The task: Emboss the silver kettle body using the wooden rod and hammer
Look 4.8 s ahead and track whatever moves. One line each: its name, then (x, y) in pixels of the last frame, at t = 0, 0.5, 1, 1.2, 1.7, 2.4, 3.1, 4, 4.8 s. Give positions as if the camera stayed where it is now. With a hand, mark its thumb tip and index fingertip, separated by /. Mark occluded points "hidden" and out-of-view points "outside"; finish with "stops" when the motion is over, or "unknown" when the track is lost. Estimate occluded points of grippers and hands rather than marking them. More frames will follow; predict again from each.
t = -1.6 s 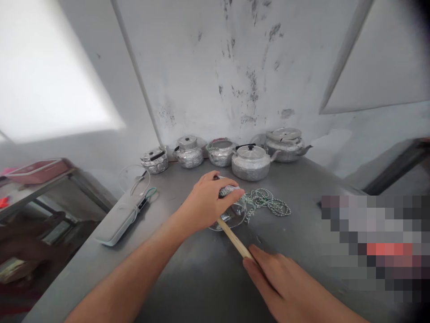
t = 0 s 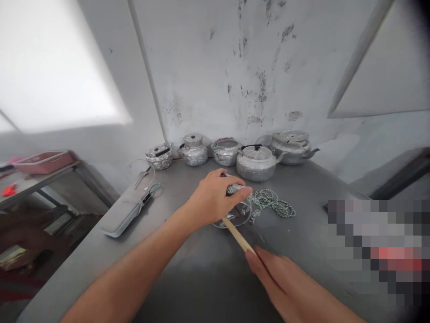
right hand: (249, 252)/(250, 279) (255, 253)/(242, 252) (252, 250)/(230, 218) (255, 253)/(230, 219) (257, 258)/(233, 226) (260, 258)/(234, 224) (261, 260)/(235, 227) (260, 261)/(238, 232) (261, 264)/(238, 235)

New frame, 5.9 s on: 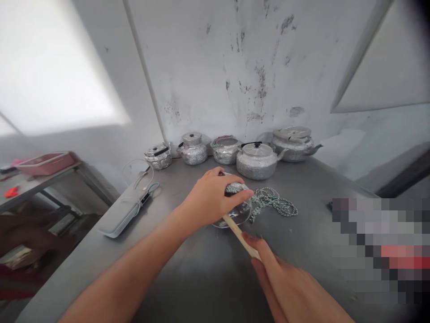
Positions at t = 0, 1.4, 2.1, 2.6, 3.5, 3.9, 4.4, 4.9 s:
right hand: (258, 263)/(239, 244) (260, 256)/(243, 240) (255, 254)/(242, 242) (256, 253)/(243, 244) (255, 252)/(242, 244) (254, 253)/(240, 239) (259, 262)/(243, 249) (253, 253)/(245, 249)

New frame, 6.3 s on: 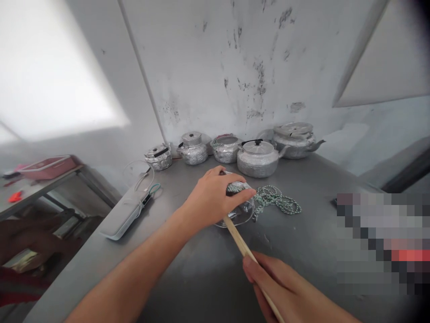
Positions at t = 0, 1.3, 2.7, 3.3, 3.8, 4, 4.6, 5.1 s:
wooden-handled hammer: (244, 249) (244, 247) (245, 243) (247, 242) stops
left hand: (255, 192)/(247, 184) (254, 192)/(248, 184) (245, 180)/(247, 184) (246, 179)/(247, 184) stops
right hand: (242, 257)/(249, 294) (241, 257)/(253, 285) (248, 252)/(251, 277) (248, 251)/(247, 273) (245, 251)/(249, 276) (244, 249)/(251, 276) (247, 244)/(247, 264) (248, 240)/(246, 260)

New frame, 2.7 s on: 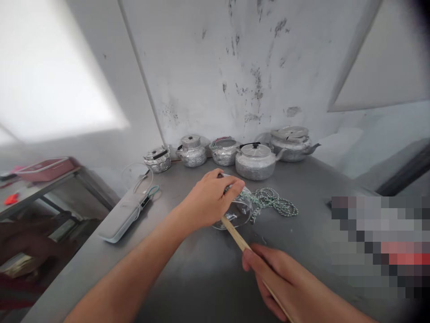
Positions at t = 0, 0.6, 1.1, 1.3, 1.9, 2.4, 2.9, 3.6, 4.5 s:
right hand: (246, 253)/(248, 278) (246, 252)/(245, 274) (243, 252)/(247, 277) (242, 250)/(248, 278) (245, 245)/(245, 265) (246, 242)/(244, 262) (246, 241)/(243, 260) (244, 242)/(242, 260) (245, 249)/(250, 272)

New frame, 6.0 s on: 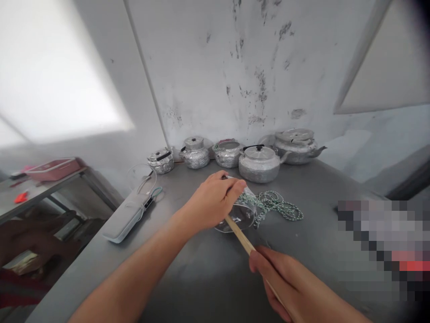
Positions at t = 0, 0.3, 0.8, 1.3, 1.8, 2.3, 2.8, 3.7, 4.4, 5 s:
wooden-handled hammer: hidden (248, 248) (256, 240) (254, 239) (255, 240) (255, 242) (253, 243) (251, 245) (250, 245) (254, 240)

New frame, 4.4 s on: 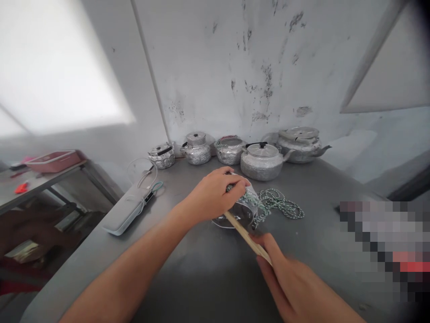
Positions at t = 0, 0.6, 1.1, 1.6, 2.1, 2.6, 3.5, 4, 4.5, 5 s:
dented silver kettle: (235, 201) (236, 201) (236, 201) (236, 200) (236, 201) (235, 201) (211, 183) (215, 189) (213, 184) (217, 196)
wooden-handled hammer: (250, 241) (254, 237) (254, 238) (255, 235) (255, 235) (253, 239) (258, 213) (276, 205) (275, 225) (299, 210)
left hand: (244, 182)/(253, 190) (244, 182)/(253, 190) (243, 182)/(253, 189) (244, 183)/(253, 189) (244, 182)/(253, 190) (244, 182)/(253, 190) (203, 159)/(209, 169) (207, 169)/(208, 176) (203, 163)/(205, 172) (214, 173)/(216, 179)
right hand: (264, 264)/(255, 245) (261, 254)/(251, 245) (261, 255)/(251, 247) (260, 244)/(249, 240) (261, 248)/(252, 245) (261, 252)/(259, 257) (266, 230)/(272, 238) (279, 212)/(283, 206) (280, 217)/(283, 211) (292, 205)/(299, 207)

